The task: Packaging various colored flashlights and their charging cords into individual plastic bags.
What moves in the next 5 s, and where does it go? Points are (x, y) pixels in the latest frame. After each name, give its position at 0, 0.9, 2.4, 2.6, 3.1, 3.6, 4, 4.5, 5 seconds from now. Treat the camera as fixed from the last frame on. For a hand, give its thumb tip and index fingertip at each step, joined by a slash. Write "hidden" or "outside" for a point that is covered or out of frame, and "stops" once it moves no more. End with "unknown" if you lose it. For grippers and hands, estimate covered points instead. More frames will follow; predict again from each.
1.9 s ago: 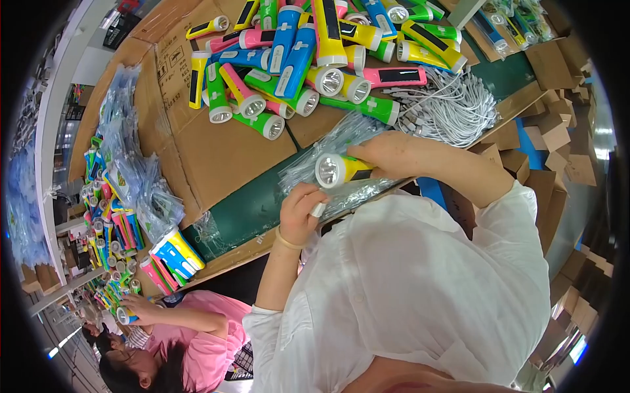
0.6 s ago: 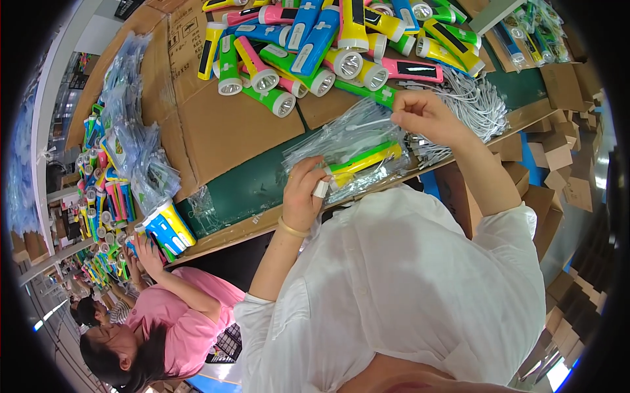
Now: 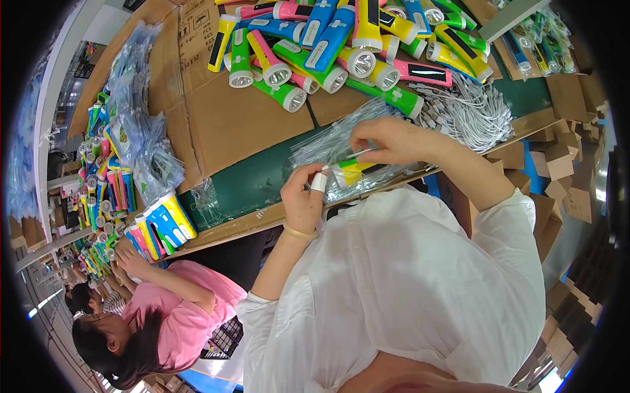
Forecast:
yellow and green flashlight: (356, 171) (373, 152) hidden hidden hidden hidden hidden hidden hidden
yellow and pink flashlight: (368, 23) (368, 23) (368, 23) (368, 23) (367, 16) (357, 61) (373, 150) (347, 144) (352, 171)
clear plastic bag: (358, 170) (363, 148) hidden hidden hidden hidden hidden hidden hidden
clear plastic bag: hidden hidden (353, 166) (355, 165) (367, 160) (368, 160) (369, 166) (364, 171) (362, 177)
white charging cord: (352, 157) (374, 138) hidden hidden hidden hidden hidden hidden hidden
left hand: (324, 174)/(321, 166) (315, 168)/(317, 165) (319, 163)/(315, 158) (320, 165)/(317, 159) (325, 173)/(336, 164) (336, 183)/(349, 176) (346, 175)/(351, 167) (338, 172)/(340, 166) (340, 181)/(342, 175)
right hand: (364, 160)/(366, 151) (403, 131)/(404, 126) (345, 159)/(330, 153) (346, 163)/(334, 158) (372, 41)/(381, 18) (378, 96)/(364, 50) (385, 155)/(365, 132) (349, 152)/(344, 124) (370, 172)/(361, 160)

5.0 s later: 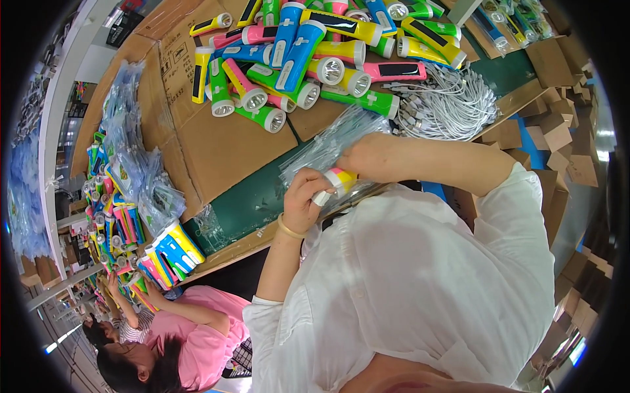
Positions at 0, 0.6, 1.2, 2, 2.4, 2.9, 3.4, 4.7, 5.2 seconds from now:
yellow and pink flashlight: (341, 180) (356, 167) (357, 167) (354, 169) (338, 183) (347, 175) (356, 101) hidden hidden
clear plastic bag: (349, 185) (354, 170) (356, 169) (352, 171) (345, 182) (344, 173) (344, 90) hidden hidden
white charging cord: hidden (436, 86) (477, 72) (352, 148) (325, 172) (348, 165) (357, 81) hidden hidden
left hand: (329, 192)/(330, 185) (322, 187)/(319, 181) (328, 187)/(326, 181) (321, 186)/(313, 175) (313, 190)/(311, 182) (308, 197)/(304, 194) (307, 173)/(308, 168) (316, 174)/(314, 167) (316, 183)/(311, 175)
right hand: (358, 179)/(348, 168) (445, 84)/(444, 81) (504, 64)/(490, 61) (375, 141)/(381, 137) (330, 180)/(327, 172) (365, 161)/(366, 153) (385, 71)/(381, 72) (352, 148)/(351, 144) (337, 169)/(328, 167)

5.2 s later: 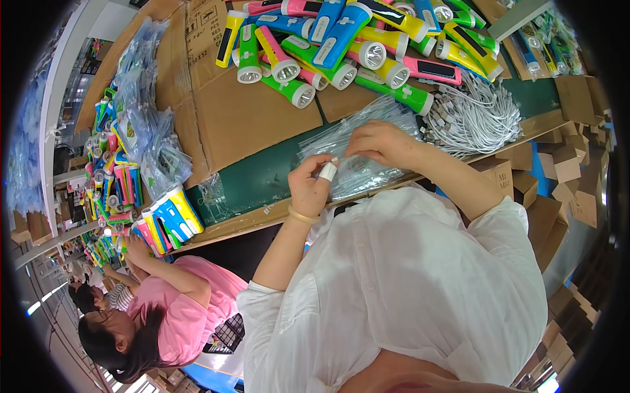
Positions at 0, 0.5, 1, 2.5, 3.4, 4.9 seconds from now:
blue and green flashlight: (341, 35) (341, 35) (339, 42) (369, 163) (376, 163) (354, 185)
clear plastic bag: (369, 165) (370, 162) (378, 161) (371, 172) (372, 164) (357, 180)
left hand: (335, 168)/(331, 159) (330, 175)/(339, 164) (351, 181)/(362, 178) (345, 183)/(345, 178) (344, 183)/(338, 178) (331, 187)/(331, 180)
right hand: (359, 157)/(350, 154) (387, 133)/(384, 129) (362, 33)/(348, 16) (383, 164)/(372, 151) (496, 82)/(494, 79) (354, 179)/(355, 170)

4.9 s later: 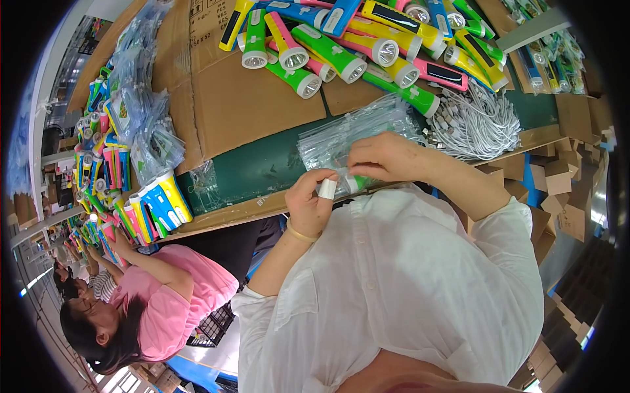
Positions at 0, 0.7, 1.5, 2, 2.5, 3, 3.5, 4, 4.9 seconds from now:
blue and green flashlight: (361, 181) (363, 174) (372, 171) (372, 174) (399, 127) hidden hidden hidden hidden
clear plastic bag: (358, 176) (359, 170) (367, 165) (370, 167) (390, 122) hidden hidden hidden hidden
white charging cord: hidden hidden (372, 166) (372, 170) (405, 117) hidden hidden hidden hidden
left hand: (330, 181)/(331, 174) (321, 179)/(320, 176) (339, 171)/(341, 160) (351, 170)/(355, 164) (332, 146)/(334, 142) (349, 143)/(350, 137) (352, 149)/(354, 140) (336, 156)/(332, 148) (338, 171)/(350, 163)
right hand: (356, 176)/(358, 166) (372, 169)/(374, 161) (389, 157)/(389, 152) (376, 167)/(376, 159) (425, 111)/(421, 108) outside (368, 145)/(366, 138) (372, 143)/(367, 136) (416, 114)/(416, 89)

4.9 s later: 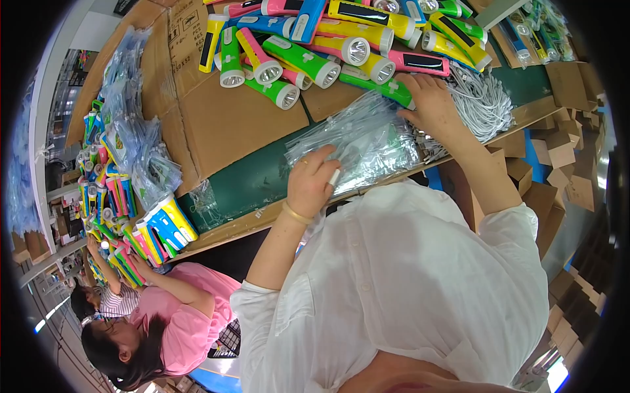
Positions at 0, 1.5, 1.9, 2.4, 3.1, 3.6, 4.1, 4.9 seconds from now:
green and blue flashlight: (382, 86) (376, 160) (377, 159) (375, 160) (371, 161) (351, 172) (360, 165) hidden
clear plastic bag: (370, 159) (371, 159) (373, 160) (371, 158) (367, 159) (358, 171) (358, 164) hidden
white charging cord: hidden hidden (462, 74) (380, 149) (378, 145) (352, 163) (366, 165) hidden
left hand: (329, 175)/(339, 165) (337, 176)/(339, 169) (342, 175)/(338, 169) (338, 173)/(337, 167) (336, 176)/(333, 166) (329, 175)/(330, 165) (318, 176)/(316, 172) (339, 139)/(341, 131)
right hand: (401, 106)/(396, 81) (411, 111)/(407, 101) (473, 80)/(473, 78) (397, 126)/(412, 133) (407, 133)/(421, 133) (354, 168)/(352, 158) (374, 149)/(376, 140) unknown

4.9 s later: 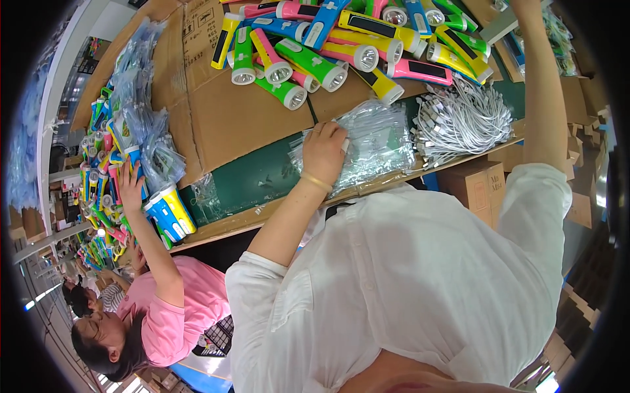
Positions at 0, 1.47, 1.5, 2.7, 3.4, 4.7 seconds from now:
pink and blue flashlight: (422, 72) (422, 72) (422, 72) (371, 148) (374, 160) (376, 157)
clear plastic bag: (369, 152) (364, 165) (366, 164) (364, 170) (369, 157) (370, 157)
white charging cord: hidden hidden hidden hidden (461, 91) (388, 141)
left hand: (342, 143)/(344, 134) (326, 165)/(330, 156) (326, 167)/(331, 158) (338, 179)/(346, 171) (338, 172)/(338, 165) (339, 171)/(337, 163)

